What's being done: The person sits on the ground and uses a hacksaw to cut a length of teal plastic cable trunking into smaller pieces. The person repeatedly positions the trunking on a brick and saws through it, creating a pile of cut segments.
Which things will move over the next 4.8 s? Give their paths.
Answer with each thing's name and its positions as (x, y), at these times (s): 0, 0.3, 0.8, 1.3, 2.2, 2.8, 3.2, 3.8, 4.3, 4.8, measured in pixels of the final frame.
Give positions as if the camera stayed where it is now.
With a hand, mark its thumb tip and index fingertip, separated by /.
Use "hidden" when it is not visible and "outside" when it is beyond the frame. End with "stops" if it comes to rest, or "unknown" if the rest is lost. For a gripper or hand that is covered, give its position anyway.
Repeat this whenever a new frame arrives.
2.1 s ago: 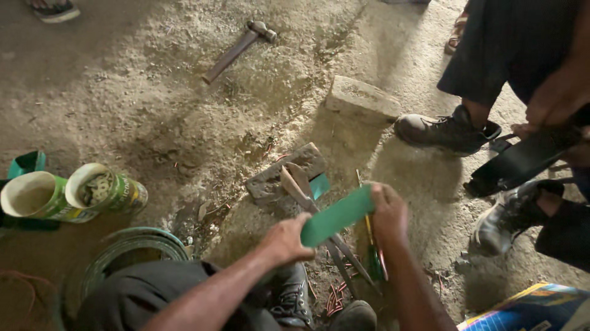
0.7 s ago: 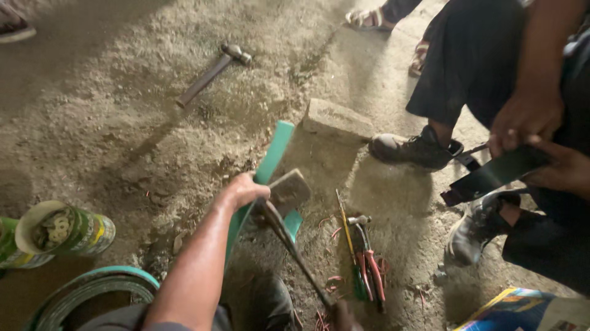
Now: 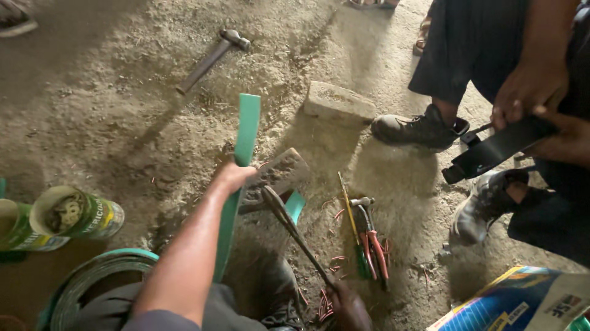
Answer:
long coiled teal strip: (244, 152) (200, 142) (197, 214) (197, 214) (197, 214) (197, 214) (178, 190) (179, 189) (191, 199) (191, 199)
long-handled metal shears: (297, 235) (286, 241) stops
short teal strip piece: (294, 206) (294, 206) (294, 206) (294, 206) (294, 206) (294, 206) (294, 206) (294, 194) (314, 195) (311, 196)
left hand: (256, 172)/(249, 166) (252, 181)/(228, 141) (317, 233)/(337, 196) (303, 227)/(331, 190) (310, 208)/(322, 204) (197, 178)/(184, 177) (220, 202)/(213, 191) (218, 196)/(211, 194) (300, 214)/(304, 174) (435, 221)/(447, 142)
right hand: (330, 289)/(332, 284) (331, 265)/(357, 236) (334, 241)/(351, 202) (327, 233)/(343, 195) (326, 233)/(337, 197) (326, 251)/(349, 210) (315, 231)/(325, 217) (298, 210)/(300, 203) (303, 211)/(307, 207) (310, 212)/(310, 210)

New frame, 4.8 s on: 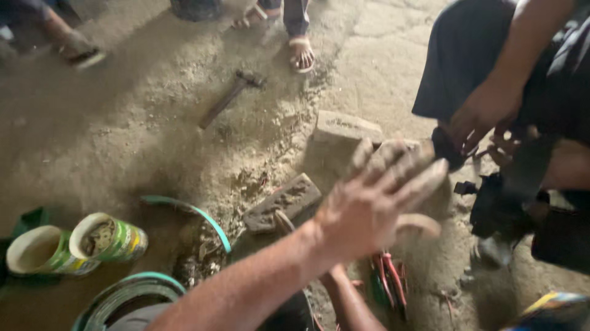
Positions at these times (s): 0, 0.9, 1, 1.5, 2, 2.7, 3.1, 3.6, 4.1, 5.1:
long coiled teal strip: (210, 221) (210, 221) (210, 221) (210, 221) (210, 221) (210, 221) (216, 247) (219, 160) (238, 175) (264, 180)
long-handled metal shears: (290, 230) (307, 283) (305, 279) (288, 250) (307, 269) (307, 264) (301, 264) (304, 270) (320, 269) (259, 220)
short teal strip piece: (320, 220) (315, 222) (328, 214) (332, 225) stops
left hand: (444, 232)/(446, 160) (310, 232)/(303, 223) (317, 223)/(311, 216) (446, 227)/(451, 183) (259, 183)/(262, 153) (262, 242)/(252, 211) (222, 217)/(199, 216) (224, 189)/(220, 173) (250, 199)/(239, 188) (254, 221)/(249, 198)
right hand: (319, 235)/(318, 234) outside/(342, 322) outside/(343, 322) outside/(339, 319) (335, 330)/(339, 318) (336, 309)/(338, 306) (335, 313)/(339, 310) (335, 314)/(338, 309) (345, 310)/(344, 308) (331, 304)/(346, 275)

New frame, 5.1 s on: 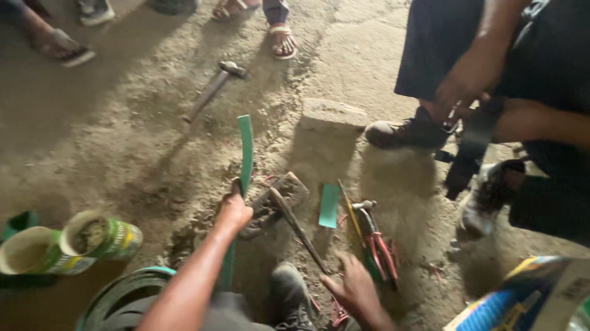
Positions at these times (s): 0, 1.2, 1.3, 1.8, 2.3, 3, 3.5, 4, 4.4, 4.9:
long coiled teal strip: (246, 165) (159, 185) (169, 182) (204, 160) (257, 193) (276, 207) (279, 206) stops
long-handled metal shears: (306, 241) (306, 241) (306, 241) (306, 249) (304, 256) (305, 259) (297, 257) (290, 265) (294, 264) (298, 250)
left hand: (244, 208)/(238, 186) (207, 229)/(182, 193) (203, 233)/(180, 193) (233, 182)/(210, 185) (248, 227)/(237, 212) (260, 239)/(259, 218) (264, 238)/(257, 230) (267, 240)/(257, 227) (266, 240)/(257, 229) (270, 239)/(262, 229)
right hand: (324, 280)/(337, 252) (199, 213)/(206, 219) (206, 237)/(221, 245) (343, 322)/(345, 315) (344, 325)/(350, 322) (342, 324)/(343, 309) (339, 327)/(329, 292) (334, 330)/(323, 302) (330, 314)/(325, 302) (334, 305)/(329, 289)

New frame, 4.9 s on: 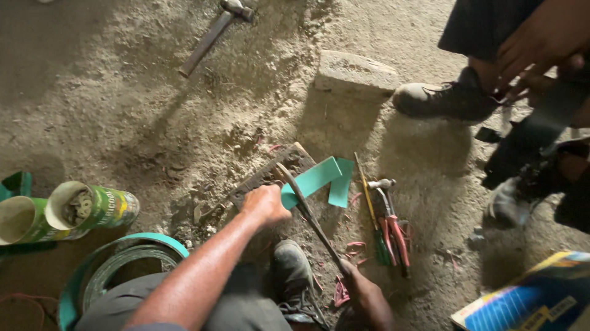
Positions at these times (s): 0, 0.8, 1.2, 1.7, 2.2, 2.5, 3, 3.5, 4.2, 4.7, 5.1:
long coiled teal strip: (301, 188) (303, 194) (309, 192) (309, 179) (305, 182) (305, 182) (306, 184) (311, 187) (302, 198) stops
left hand: (284, 215)/(276, 202) (288, 220)/(279, 208) (287, 217)/(278, 207) (291, 210)/(280, 196) (288, 206)/(280, 194) (288, 207)/(278, 195) (287, 210)/(283, 195) (290, 213)/(282, 202) (287, 222)/(280, 206) (288, 231)/(278, 212) (288, 230)/(277, 218)
right hand: (346, 283)/(343, 266) (352, 291)/(348, 269) (348, 274)/(346, 263) (461, 199)/(407, 175) outside/(553, 36) (413, 80)/(399, 91) (353, 277)/(353, 269) (352, 274)/(349, 262) (345, 284)/(338, 267) (347, 295)/(342, 268) (348, 289)/(342, 265)

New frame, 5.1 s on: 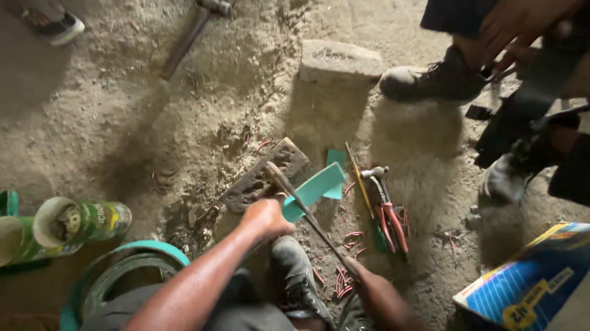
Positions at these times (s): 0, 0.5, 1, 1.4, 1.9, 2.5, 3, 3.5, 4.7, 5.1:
long coiled teal strip: (303, 198) (313, 228) (304, 187) (105, 118) (253, 165) (291, 176) (293, 179) (295, 177) (305, 178) (304, 180)
long-handled metal shears: (313, 222) (307, 204) (314, 217) (299, 200) (315, 210) (318, 216) (313, 216) (311, 218) (317, 216) (318, 218)
left hand: (289, 231)/(277, 220) (311, 249)/(306, 218) (287, 235)/(280, 203) (149, 158)/(119, 139) (239, 197)/(233, 167) (271, 207)/(275, 175) (273, 211)/(272, 179) (279, 206)/(268, 195) (288, 202)/(279, 191) (289, 206)/(279, 194)
right hand: (355, 284)/(347, 260) (343, 264)/(345, 243) (329, 144)/(330, 139) (332, 255)/(337, 239) (354, 273)/(356, 266) (358, 281)/(358, 271) (361, 283)/(347, 254) (350, 276)/(343, 262) (357, 269)/(353, 252) (363, 275)/(357, 257)

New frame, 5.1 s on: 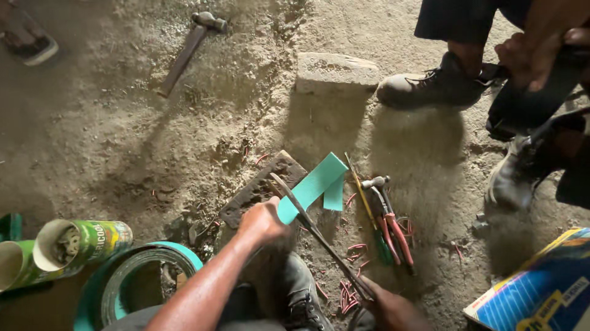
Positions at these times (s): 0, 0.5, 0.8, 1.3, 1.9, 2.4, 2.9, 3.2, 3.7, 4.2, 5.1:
long coiled teal strip: (301, 198) (299, 195) (302, 197) (308, 204) (307, 209) (329, 257) (320, 207) (269, 175) (276, 191) (287, 200) (285, 199)
long-handled metal shears: (318, 235) (313, 227) (318, 232) (322, 233) (315, 236) (307, 219) (324, 246) (324, 246) (320, 237) (318, 237) (313, 232)
left hand: (287, 224)/(276, 213) (284, 228)/(277, 213) (286, 228)/(278, 214) (288, 235)/(282, 219) (289, 241)/(280, 229) (318, 267)/(312, 243) (312, 256)/(307, 220) (269, 209)/(257, 183) (265, 220)/(258, 192) (277, 229)/(271, 200) (279, 230)/(267, 210)
right hand: (365, 294)/(359, 275) (361, 288)/(353, 273) (365, 301)/(362, 281) (365, 291)/(359, 274) (352, 284)/(348, 263) (348, 281)/(344, 260) (346, 172)/(344, 175) (352, 221)/(357, 210) (363, 297)/(367, 295) (360, 298)/(363, 295) (367, 300)/(348, 271)

